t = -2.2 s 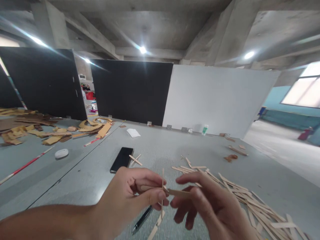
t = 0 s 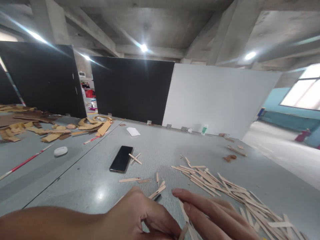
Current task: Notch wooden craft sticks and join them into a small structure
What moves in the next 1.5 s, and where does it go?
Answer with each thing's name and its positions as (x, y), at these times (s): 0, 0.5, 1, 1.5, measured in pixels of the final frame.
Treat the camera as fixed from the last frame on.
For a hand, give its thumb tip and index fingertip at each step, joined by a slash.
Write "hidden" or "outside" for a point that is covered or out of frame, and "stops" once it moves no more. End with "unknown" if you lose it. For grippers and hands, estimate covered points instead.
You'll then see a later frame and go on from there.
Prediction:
crossed pair of craft sticks: (184, 231) (185, 233) (186, 234) (176, 220)
left hand: outside outside outside (189, 232)/(188, 238)

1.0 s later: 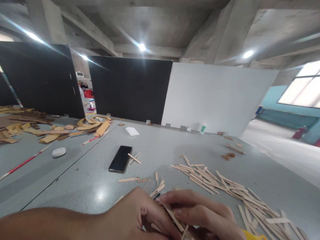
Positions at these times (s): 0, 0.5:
crossed pair of craft sticks: (185, 233) (174, 219)
left hand: outside (187, 230)/(186, 237)

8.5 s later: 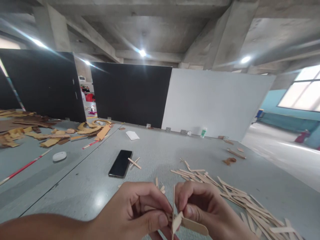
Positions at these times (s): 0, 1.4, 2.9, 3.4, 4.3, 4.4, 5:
crossed pair of craft sticks: (174, 218) (177, 223) (170, 224) (172, 224) (173, 219) (171, 219) (165, 202)
notched craft stick: (178, 221) (175, 230) (170, 229) (175, 232) (175, 227) (173, 225) (164, 204)
left hand: (175, 216)/(171, 219) (177, 217)/(163, 215) (172, 212)/(164, 199) (173, 215)/(163, 215) (174, 209)/(173, 212) (173, 206)/(168, 213) (166, 188)/(163, 199)
right hand: (181, 209)/(181, 214) (182, 220)/(181, 221) (168, 222)/(173, 223) (172, 216)/(176, 226) (171, 209)/(171, 213) (166, 211)/(169, 214) (177, 189)/(170, 198)

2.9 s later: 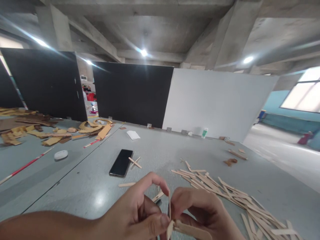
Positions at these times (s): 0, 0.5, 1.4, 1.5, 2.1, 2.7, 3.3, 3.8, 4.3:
crossed pair of craft sticks: (171, 223) (172, 224) (174, 218) (172, 218) (166, 202) (166, 201) (170, 200) (166, 193) (170, 201)
notched craft stick: (170, 229) (175, 232) (176, 226) (174, 224) (165, 203) (164, 208) (173, 200) (165, 194) (164, 200)
left hand: (172, 211)/(165, 198) (174, 214)/(164, 215) (175, 209)/(173, 212) (174, 205)/(168, 212) (167, 188)/(164, 198) (172, 193)/(166, 195) (169, 200)/(171, 182) (169, 190)/(168, 171) (170, 198)/(171, 178)
right hand: (169, 221)/(174, 222) (173, 216)/(177, 225) (171, 208)/(171, 212) (166, 210)/(170, 214) (178, 189)/(171, 198) unknown

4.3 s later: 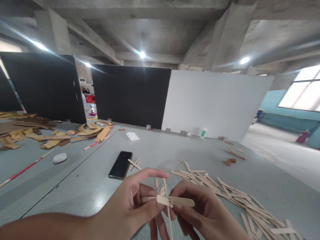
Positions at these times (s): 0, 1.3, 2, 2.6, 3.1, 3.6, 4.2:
crossed pair of craft sticks: (168, 201) (174, 221) (152, 212) (151, 219) (152, 221) (150, 218) (145, 220)
notched craft stick: (163, 201) (171, 213) (177, 194) (179, 191) stops
black pen: (154, 201) (154, 201) (154, 201) (144, 230) (153, 234) stops
left hand: (168, 198)/(169, 179) (178, 225)/(178, 204) (160, 203)/(158, 198) (157, 210)/(159, 211) outside/(157, 224) (157, 234)/(155, 215) (155, 219)/(156, 204)
right hand: (166, 201)/(172, 214) (173, 199)/(170, 206) (194, 215)/(185, 205) unknown

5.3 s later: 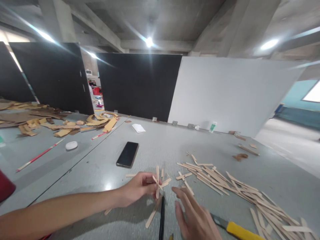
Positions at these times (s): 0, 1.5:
left hand: (162, 186)/(162, 187) (162, 198)/(155, 201)
right hand: (177, 201)/(168, 189) (161, 188)/(160, 192)

